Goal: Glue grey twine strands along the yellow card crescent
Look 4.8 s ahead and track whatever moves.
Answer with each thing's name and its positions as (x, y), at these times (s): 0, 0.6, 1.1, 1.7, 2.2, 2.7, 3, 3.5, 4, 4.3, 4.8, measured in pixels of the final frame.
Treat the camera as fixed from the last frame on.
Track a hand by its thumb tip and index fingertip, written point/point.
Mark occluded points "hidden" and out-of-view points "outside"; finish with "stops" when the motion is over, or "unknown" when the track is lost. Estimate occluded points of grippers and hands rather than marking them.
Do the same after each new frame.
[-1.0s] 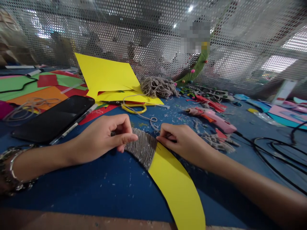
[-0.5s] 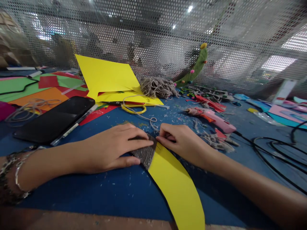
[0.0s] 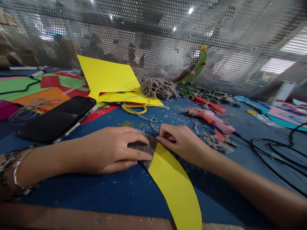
left hand: (136, 160)/(151, 159) (133, 171)/(153, 162) (124, 172)/(149, 168) (145, 167)/(150, 161) (146, 161)/(143, 167) (139, 146)/(143, 154) (133, 127)/(135, 139) (149, 164)/(147, 166) (145, 156)/(142, 162) (141, 148)/(145, 157) (117, 102)/(119, 114)

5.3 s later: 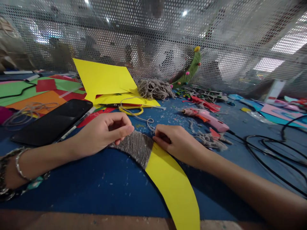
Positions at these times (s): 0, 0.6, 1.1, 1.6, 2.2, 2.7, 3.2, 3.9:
yellow card crescent partly wrapped in grey twine: (155, 161) (155, 161) (157, 160) (169, 134) (154, 111) (181, 108) (162, 152) (149, 157)
loose grey twine strand: (150, 122) (149, 123) (149, 123) (121, 108) (131, 124) (130, 104) (105, 122) (118, 155)
left hand: (134, 127)/(125, 135) (124, 110)/(115, 118) (106, 92)/(98, 110) (109, 96)/(111, 104) (127, 142)/(132, 149) (111, 104)/(99, 114) (91, 83)/(83, 102) (120, 128)/(118, 128)
right hand: (156, 137)/(160, 141) (164, 126)/(174, 132) (157, 173)/(158, 152) (187, 122)/(186, 134) (176, 95)/(176, 111) (194, 100)/(184, 105) (177, 139)/(176, 145) (158, 184)/(152, 148)

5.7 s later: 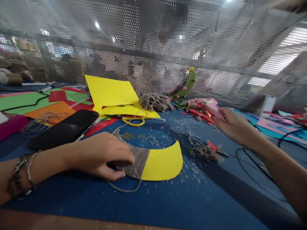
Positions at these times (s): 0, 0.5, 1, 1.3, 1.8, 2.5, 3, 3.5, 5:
pink hot glue gun: (206, 106) (165, 142) (164, 143) (164, 143) (166, 142) (169, 136) (170, 133) (172, 131) (168, 139)
right hand: (211, 117)/(216, 121) (169, 154)/(172, 142) (172, 151)/(169, 143) (173, 152)/(169, 142) (174, 150)/(171, 139) (176, 145)/(172, 135) (176, 143)/(175, 133) (178, 140)/(177, 132) (177, 148)/(175, 137)

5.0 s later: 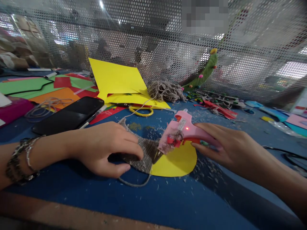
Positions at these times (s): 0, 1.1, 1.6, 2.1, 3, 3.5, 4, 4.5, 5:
pink hot glue gun: (183, 132) (186, 127) (191, 120) (202, 121) (222, 124) stops
loose grey twine strand: (135, 185) (135, 185) (135, 185) (115, 182) (148, 121) (163, 147) (166, 141) (161, 133) (159, 129)
left hand: (128, 162)/(138, 163) (128, 162)/(137, 163) (129, 161)/(136, 163) (126, 123)/(123, 141) (131, 134)/(145, 122) (137, 195)/(154, 179) (135, 199)/(152, 177) (133, 199)/(152, 179) (128, 193)/(146, 182)
right hand: (195, 144)/(190, 130) (197, 137)/(194, 125) (198, 129)/(200, 119) unknown

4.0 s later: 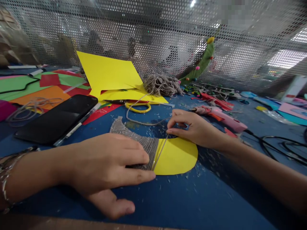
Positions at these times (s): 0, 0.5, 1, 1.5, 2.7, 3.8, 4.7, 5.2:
yellow card crescent partly wrapped in grey twine: (161, 157) (161, 157) (161, 157) (161, 157) (161, 157) (161, 157) (177, 120) (210, 99)
loose grey twine strand: (166, 138) (160, 129) (158, 126) (154, 125) (155, 124) (163, 118) (136, 119) (144, 121)
left hand: (137, 204)/(154, 178) (134, 203)/(154, 180) (129, 197)/(148, 183) (124, 198)/(153, 185) (122, 200)/(152, 177) (122, 94)/(109, 111) (110, 80)/(97, 96) (133, 110)/(135, 99)
right hand: (165, 131)/(169, 132) (160, 127)/(167, 130) (158, 126)/(169, 130) (157, 125)/(168, 128) (157, 125)/(167, 128) (181, 122)/(179, 124) (188, 121)/(181, 132) (219, 96)/(210, 119)

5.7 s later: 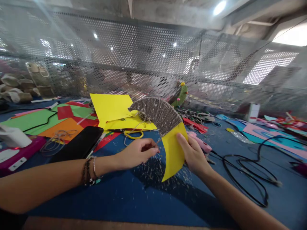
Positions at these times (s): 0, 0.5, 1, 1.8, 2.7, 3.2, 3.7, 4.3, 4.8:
yellow card crescent partly wrapped in grey twine: (173, 134) (158, 141) (163, 141) (159, 149) (150, 172) stops
pink hot glue gun: (198, 141) (198, 141) (198, 141) (198, 141) (198, 141) (191, 138) (190, 135) (169, 148) (164, 152)
loose grey twine strand: (158, 144) (135, 166) (129, 158) (125, 151) (116, 147) stops
left hand: (157, 150)/(158, 154) (123, 176)/(117, 179) (110, 161)/(107, 164) (105, 143)/(99, 147) (116, 173)/(116, 167) (131, 181)/(139, 173) (131, 178)/(133, 173) (139, 177)/(134, 182) (137, 177)/(140, 173)
right hand: (174, 133)/(169, 139) (160, 141)/(158, 145) (165, 141)/(160, 137) (160, 147)/(156, 147) (159, 157)/(156, 156) (191, 140)/(193, 139) (190, 139)/(197, 142) (172, 157)/(171, 144) (169, 160)/(167, 147)

